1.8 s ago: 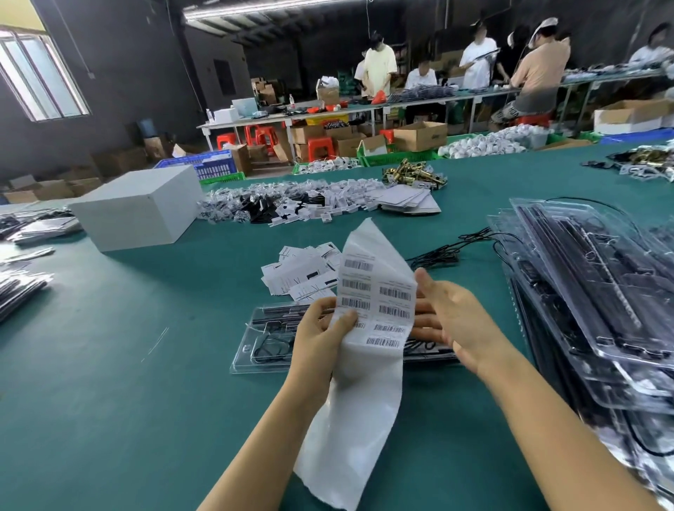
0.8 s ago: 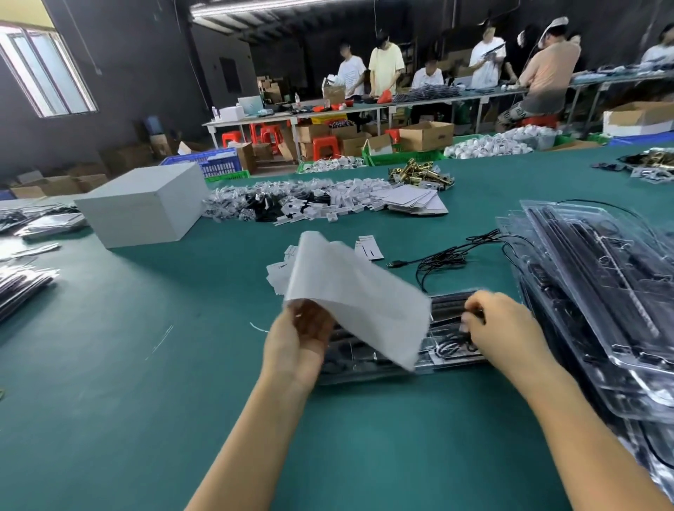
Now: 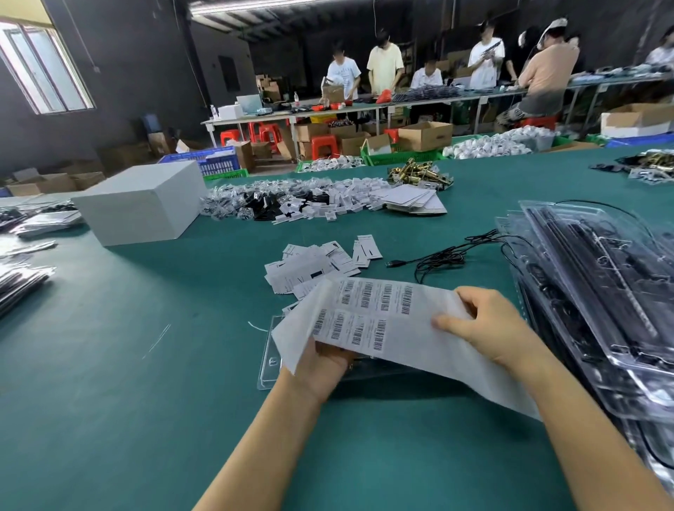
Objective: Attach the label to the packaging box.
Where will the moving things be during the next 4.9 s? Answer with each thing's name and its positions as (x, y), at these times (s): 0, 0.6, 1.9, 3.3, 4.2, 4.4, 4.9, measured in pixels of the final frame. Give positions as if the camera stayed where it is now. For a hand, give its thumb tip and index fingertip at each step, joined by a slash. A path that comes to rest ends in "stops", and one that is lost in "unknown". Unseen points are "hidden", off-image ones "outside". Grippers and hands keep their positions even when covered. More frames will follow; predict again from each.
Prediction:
white barcode label sheet: (400, 329) (385, 357) (378, 351) (399, 311) (400, 319) (402, 342) (350, 303)
left hand: (338, 302)/(346, 294) (328, 299)/(349, 305) (378, 334)/(361, 290) (370, 304)/(366, 305) (371, 323)/(379, 316) (377, 324)/(387, 316) (298, 310)/(316, 297)
right hand: (430, 318)/(444, 320) (389, 304)/(401, 289) (390, 324)/(395, 308) (387, 268)/(365, 254) (379, 320)/(379, 311) (380, 314)/(381, 315) (430, 276)/(430, 272)

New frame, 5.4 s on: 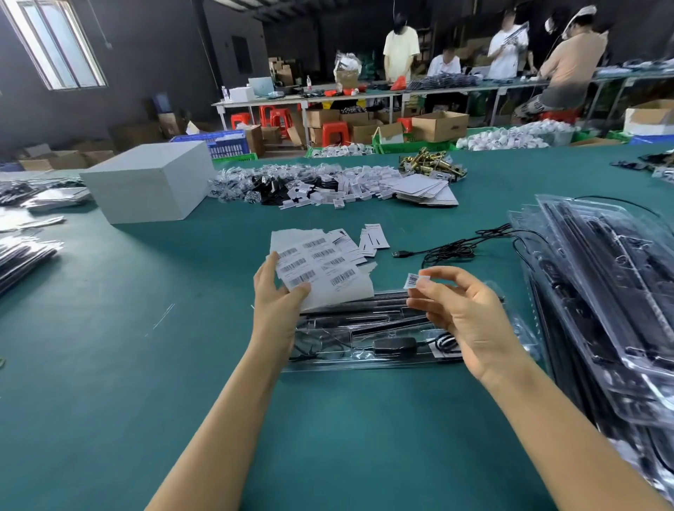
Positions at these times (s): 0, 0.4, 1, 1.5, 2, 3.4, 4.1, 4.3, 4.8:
white barcode label sheet: (321, 269) (379, 237) (380, 247) (366, 254) stops
small barcode sticker: (416, 281) (436, 271) (425, 295) (333, 281) (325, 306) (304, 339) stops
left hand: (303, 285)/(277, 253) (369, 245)/(370, 213) (366, 275)/(378, 261) (331, 298)/(332, 306) (312, 308)/(316, 326) (304, 335)/(290, 320) (300, 337)/(288, 320) (300, 336)/(289, 320) (285, 320)/(283, 307)
right hand: (414, 280)/(421, 270) (439, 274)/(446, 273) (426, 271)/(423, 284) (342, 276)/(344, 281) (331, 299)/(343, 292) (311, 329)/(319, 325) (320, 319)/(340, 310) (337, 320)/(342, 313) (363, 371)/(373, 312)

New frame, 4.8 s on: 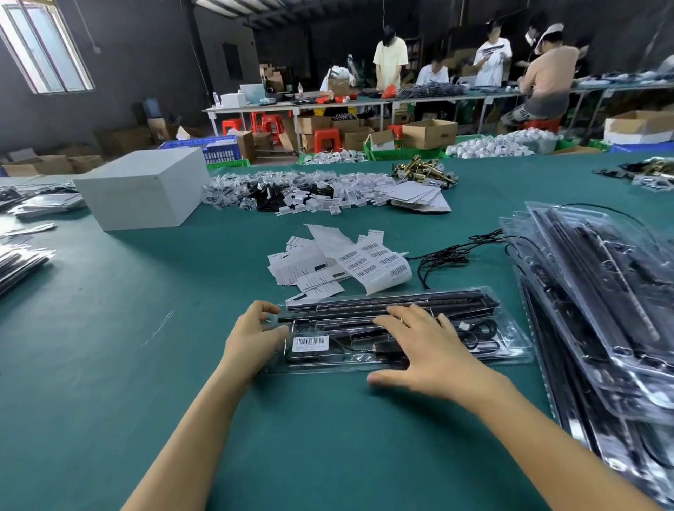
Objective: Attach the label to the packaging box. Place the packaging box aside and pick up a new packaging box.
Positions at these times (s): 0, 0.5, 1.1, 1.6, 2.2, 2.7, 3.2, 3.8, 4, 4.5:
white barcode label sheet: (366, 262) (366, 262) (366, 262) (371, 265) (353, 277) (369, 277) (375, 279) (417, 326) (417, 330) (410, 326)
clear plastic blister package: (392, 331) (389, 335) (382, 285) (571, 112) (426, 203) (398, 222) stops
clear plastic blister package: (613, 284) (613, 284) (613, 284) (613, 284) (613, 284) (613, 284) (613, 284) (613, 284) outside (636, 291)
left hand: (287, 326)/(284, 313) (264, 310)/(263, 297) (264, 282)/(281, 283) (386, 300)/(382, 276) (399, 324)/(392, 323) (408, 326)/(391, 318) (401, 318)/(385, 315) (410, 361)/(406, 361) (404, 357)/(403, 350) (396, 352)/(391, 356)
right hand: (366, 375)/(374, 317) (371, 372)/(378, 316) (426, 322)/(422, 310) (555, 132)/(574, 148) (420, 203)/(421, 214) (386, 222)/(385, 227) (401, 235)/(402, 242) (470, 270)/(484, 271) (527, 279)/(595, 232) (553, 303)/(556, 258)

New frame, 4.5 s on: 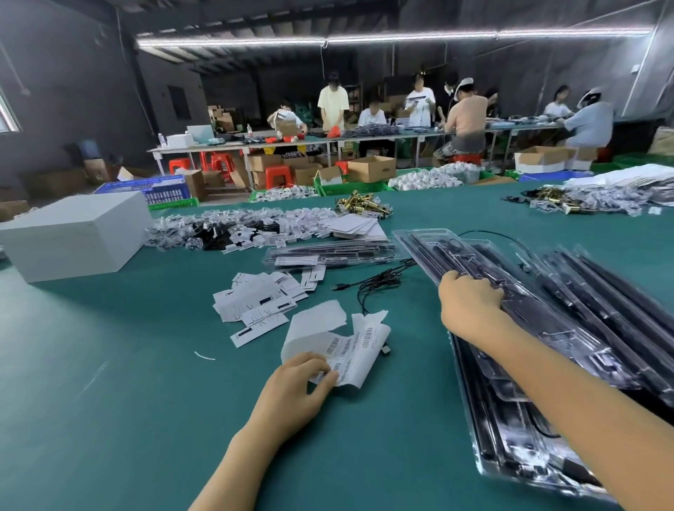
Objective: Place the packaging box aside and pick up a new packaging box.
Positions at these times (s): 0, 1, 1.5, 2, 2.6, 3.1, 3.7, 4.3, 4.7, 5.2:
white barcode label sheet: (339, 346) (331, 344) hidden hidden (331, 363) stops
clear plastic blister package: (495, 295) (314, 145) hidden hidden (276, 329) (310, 330) (308, 337) (291, 324) (285, 304) (267, 293)
black USB cable: (381, 287) (400, 300) hidden hidden (409, 299) (424, 307) (424, 307) (417, 293) (409, 277) (386, 279)
right hand: (461, 313)/(461, 274) (344, 159)/(326, 133) unknown

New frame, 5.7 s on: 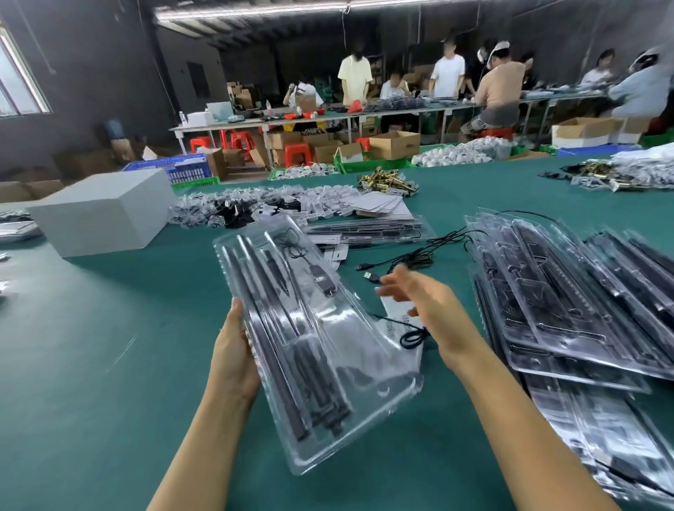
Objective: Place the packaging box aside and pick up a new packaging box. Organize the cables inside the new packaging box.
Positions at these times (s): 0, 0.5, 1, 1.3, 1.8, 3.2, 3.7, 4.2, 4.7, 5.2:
clear plastic blister package: (311, 337) (349, 291) (332, 246) (293, 241) (295, 282) (303, 293) stops
black USB cable: (411, 337) (401, 338) (403, 357) (387, 285) (401, 287) (340, 316) (345, 320) (344, 322) (332, 324) (325, 338)
left hand: (244, 296)/(274, 296) (280, 300)/(312, 300) (308, 321)/(317, 305) (281, 310)/(288, 297) (279, 317)/(287, 318) (316, 323)/(309, 297) (331, 334)/(330, 314) (329, 323)/(339, 315) (319, 317)/(337, 327) (330, 321)/(333, 314)
right hand: (401, 266)/(379, 279) (372, 298)/(373, 289) (379, 284)/(366, 305) (383, 298)/(392, 302) (409, 283)/(405, 278) (378, 302)/(370, 314) (376, 302)/(371, 311) (378, 310)/(375, 315) (366, 309)/(357, 315) (361, 306)/(354, 309)

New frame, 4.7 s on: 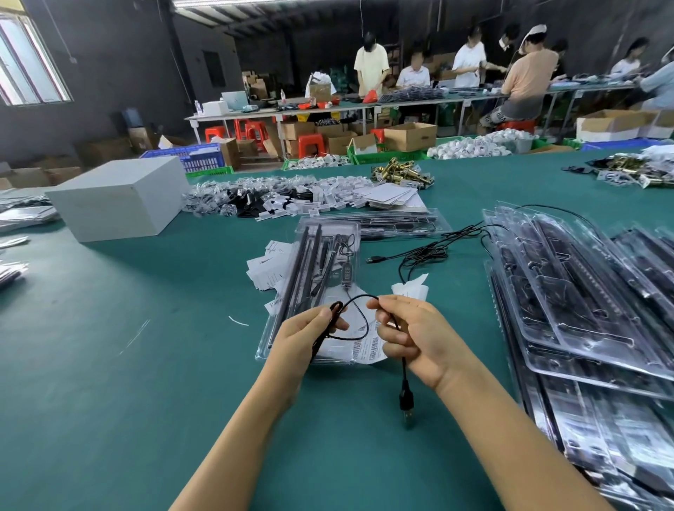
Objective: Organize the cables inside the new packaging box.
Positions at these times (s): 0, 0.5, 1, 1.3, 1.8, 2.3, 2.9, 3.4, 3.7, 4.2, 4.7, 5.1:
black USB cable: (342, 316) (335, 330) (362, 318) (345, 320) (344, 312) (361, 298) (349, 299) (319, 298) (330, 301) (358, 313) (370, 313) (384, 306)
left hand: (329, 309)/(347, 320) (340, 313)/(343, 306) (359, 286)/(373, 290) (338, 288)/(350, 288) (338, 286)/(347, 284) (353, 293)/(373, 291) (345, 290)/(356, 288) (312, 281)/(322, 279) (331, 285)/(342, 289) (361, 298)/(374, 302) (367, 311)/(378, 311) (380, 316)/(391, 307)
right hand: (377, 302)/(368, 308) (372, 299)/(365, 302) (380, 295)/(372, 302) (360, 308)/(349, 311) (340, 333)/(349, 325) (361, 310)/(362, 318) (350, 315)/(352, 326) (355, 333)/(345, 320) (368, 340)/(366, 331) (367, 319)/(370, 306) (376, 307)/(391, 299) (382, 300)/(392, 300)

